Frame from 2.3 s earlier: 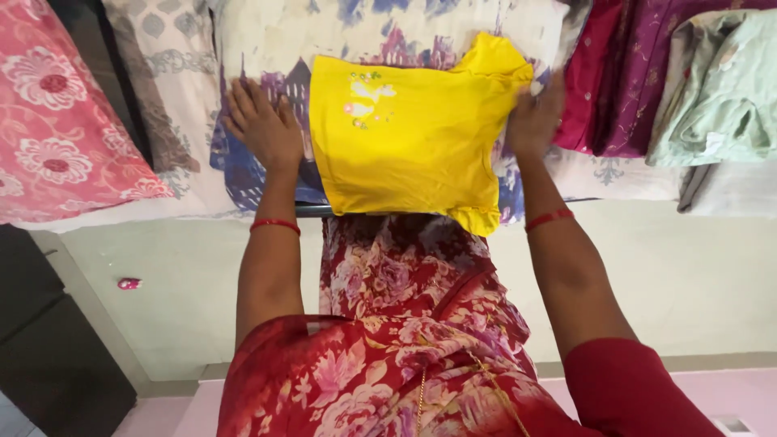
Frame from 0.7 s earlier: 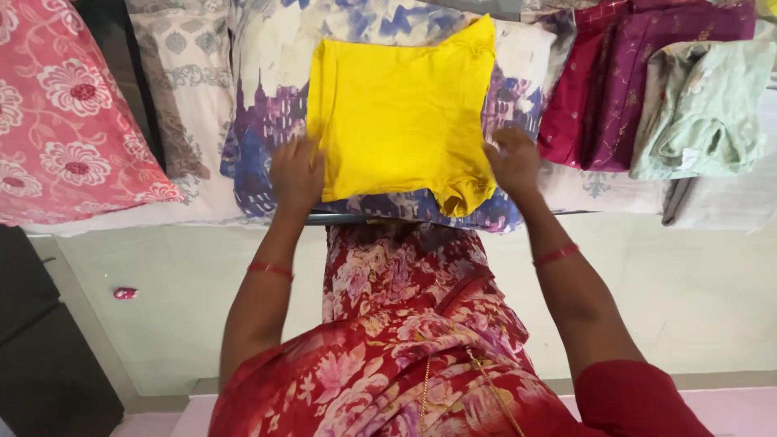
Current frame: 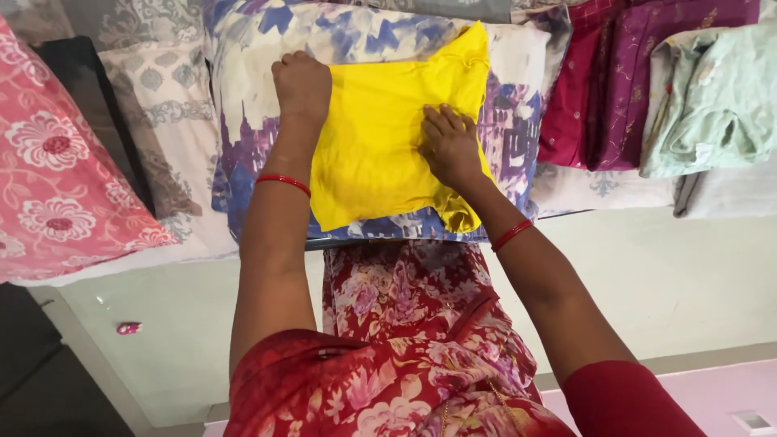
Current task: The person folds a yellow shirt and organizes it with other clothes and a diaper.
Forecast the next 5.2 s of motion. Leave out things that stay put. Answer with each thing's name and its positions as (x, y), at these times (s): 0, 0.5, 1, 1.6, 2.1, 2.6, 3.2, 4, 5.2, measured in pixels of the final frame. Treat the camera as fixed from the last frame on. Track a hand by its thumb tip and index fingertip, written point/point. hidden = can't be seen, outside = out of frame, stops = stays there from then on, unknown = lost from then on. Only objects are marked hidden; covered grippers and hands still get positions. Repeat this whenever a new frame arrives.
yellow shirt: (395, 140) (386, 141) (386, 137) (389, 135) (382, 134) (410, 133) (392, 141) (397, 143) (390, 196)
left hand: (310, 77)/(307, 75) (257, 60)/(260, 66) (483, 105)/(471, 96) (433, 83)/(432, 89) (433, 87)/(433, 91) (475, 140)/(470, 132) (448, 190)/(448, 202) (464, 234)/(463, 216) (336, 271)/(332, 261)
right hand: (422, 151)/(424, 123) (423, 153)/(425, 126) (501, 116)/(500, 108) (475, 104)/(490, 78) (473, 89)/(477, 60) (531, 141)/(529, 135) (491, 195)/(482, 186) (496, 184)/(499, 175) (484, 248)/(466, 236)

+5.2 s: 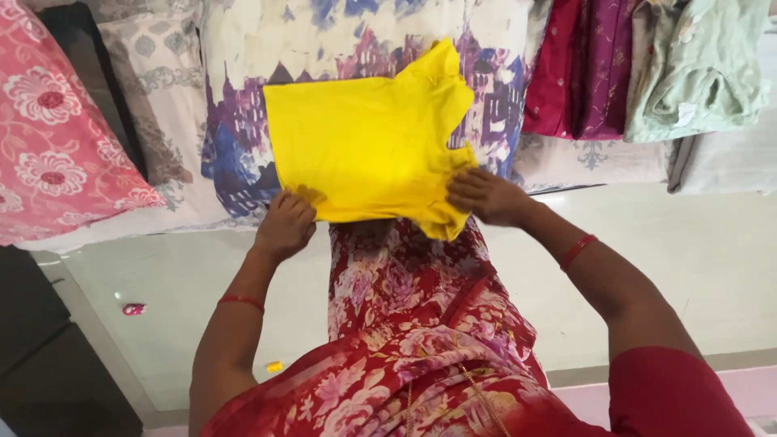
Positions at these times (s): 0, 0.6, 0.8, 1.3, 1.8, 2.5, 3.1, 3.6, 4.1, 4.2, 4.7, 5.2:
yellow shirt: (370, 148) (374, 133) (372, 132) (372, 136) (373, 137) (372, 137) (387, 136) (380, 127) (372, 105) (374, 104) (372, 138) (374, 141)
left hand: (316, 222)/(312, 212) (459, 69)/(440, 62) (439, 77)/(436, 74) (429, 77)/(431, 68) (438, 79)/(433, 67) (432, 84)/(428, 57) (388, 73)/(372, 38) (285, 83)/(279, 73) (278, 60)/(278, 45) (278, 68)/(279, 57) (290, 127)/(287, 120) (312, 188)/(311, 155)
right hand: (467, 204)/(447, 190) (460, 96)/(457, 84) (456, 104)/(466, 78) (451, 124)/(446, 118) (449, 122)/(454, 122) (469, 104)/(462, 97) (502, 91)/(515, 86) (453, 51)/(452, 39) (454, 23)/(454, 10) (460, 23)/(459, 12) (458, 131)/(454, 125) (461, 175)/(457, 159)

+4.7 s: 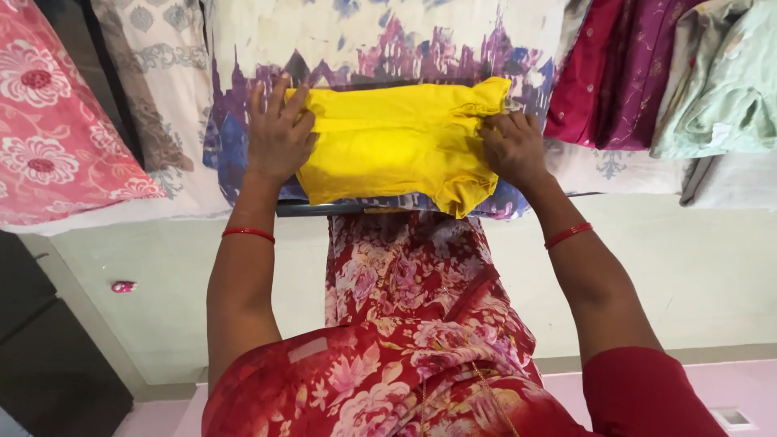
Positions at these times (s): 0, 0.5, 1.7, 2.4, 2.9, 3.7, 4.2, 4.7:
yellow shirt: (395, 143) (396, 146) (398, 121) (396, 122) (424, 118) (456, 118) (468, 123) (460, 108)
left hand: (307, 127)/(304, 119) (328, 193)/(329, 159) (295, 136)/(284, 105) (320, 110)/(280, 108) (361, 135)/(350, 137) (493, 130)/(483, 113) (448, 157)/(441, 136) (455, 143)/(439, 95)
right hand: (486, 141)/(482, 134) (484, 186)/(482, 170) (494, 133)/(504, 149) (398, 173)/(418, 122) (457, 139)/(448, 102) (523, 105)/(485, 96) (504, 127)/(517, 101) (447, 145)/(469, 97)

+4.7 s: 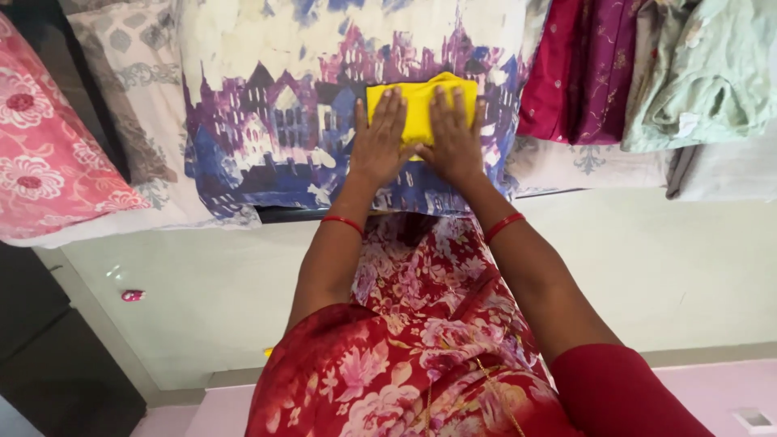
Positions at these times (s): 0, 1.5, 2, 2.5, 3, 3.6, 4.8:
yellow shirt: (420, 112) (382, 139) (376, 127) (375, 136) (385, 135) (398, 137) (587, 328)
left hand: (420, 146)/(402, 100) (366, 170)/(366, 155) (410, 143)/(409, 111) (401, 86)/(398, 81) (406, 74)/(398, 80) (367, 61)/(338, 38) (591, 319)/(610, 300)
right hand: (415, 148)/(432, 100) (437, 131)/(434, 130) (405, 83)/(414, 71) (423, 100)/(431, 102) (415, 141)/(424, 127) (431, 156)/(444, 138) (707, 279)/(621, 256)

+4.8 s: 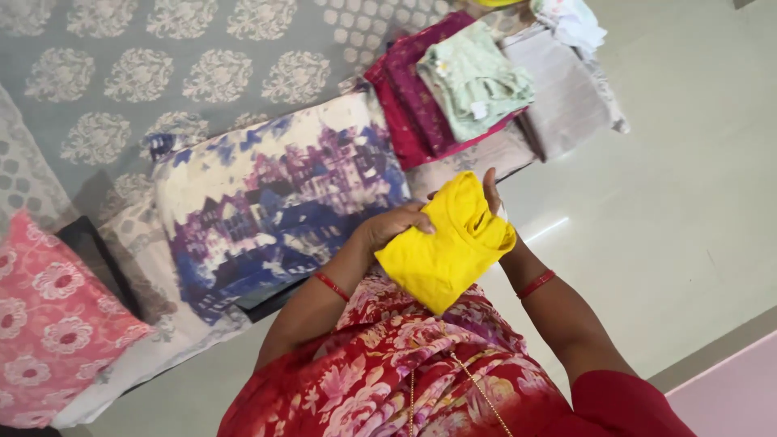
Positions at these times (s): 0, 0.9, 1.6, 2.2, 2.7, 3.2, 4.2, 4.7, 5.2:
yellow shirt: (446, 243) (522, 82) (460, 77) stops
white printed diaper: (571, 21) (571, 21) (571, 21) (571, 21) (571, 21) (571, 21) (475, 141) (453, 161) (424, 169)
left hand: (427, 227)/(448, 215) (416, 139)/(411, 139) (461, 93)/(438, 70) (469, 118)/(446, 89) (462, 118)/(442, 90) (514, 90)/(497, 67) (452, 107)/(475, 110) (464, 149)/(459, 144) (446, 161)/(439, 161)
right hand: (498, 168)/(441, 184) (540, 85)/(535, 71) (484, 116)/(489, 132) (458, 107)/(448, 83) (454, 109)/(445, 84) (542, 40)/(554, 4) (514, 107)/(508, 99) (491, 130)/(486, 128) (490, 114)/(481, 104)

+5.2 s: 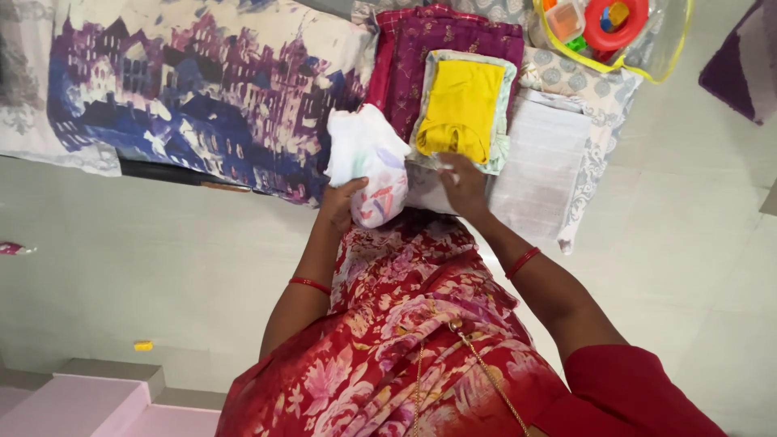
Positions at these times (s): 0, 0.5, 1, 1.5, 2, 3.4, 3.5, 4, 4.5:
yellow shirt: (461, 109) (464, 109) (458, 108) (435, 108) (372, 195) (386, 335) (383, 313) (393, 245) (514, 118)
white printed diaper: (369, 164) (342, 165) (340, 158) (322, 153) (309, 74) (278, 80) (289, 69) (290, 36) (308, 106)
left hand: (369, 183)/(369, 174) (343, 176)/(335, 163) (342, 170)/(339, 162) (318, 167)/(300, 151) (281, 205)/(308, 182) (253, 370)/(261, 363) (256, 344)/(271, 345) (276, 249)/(304, 253) (300, 153)/(282, 124)
right hand: (443, 170)/(442, 155) (491, 97)/(502, 93) (476, 94)/(492, 87) (449, 104)/(442, 93) (399, 164)/(377, 139) (509, 340)/(462, 291) (503, 317)/(440, 257) (458, 305)/(484, 182) (519, 123)/(569, 55)

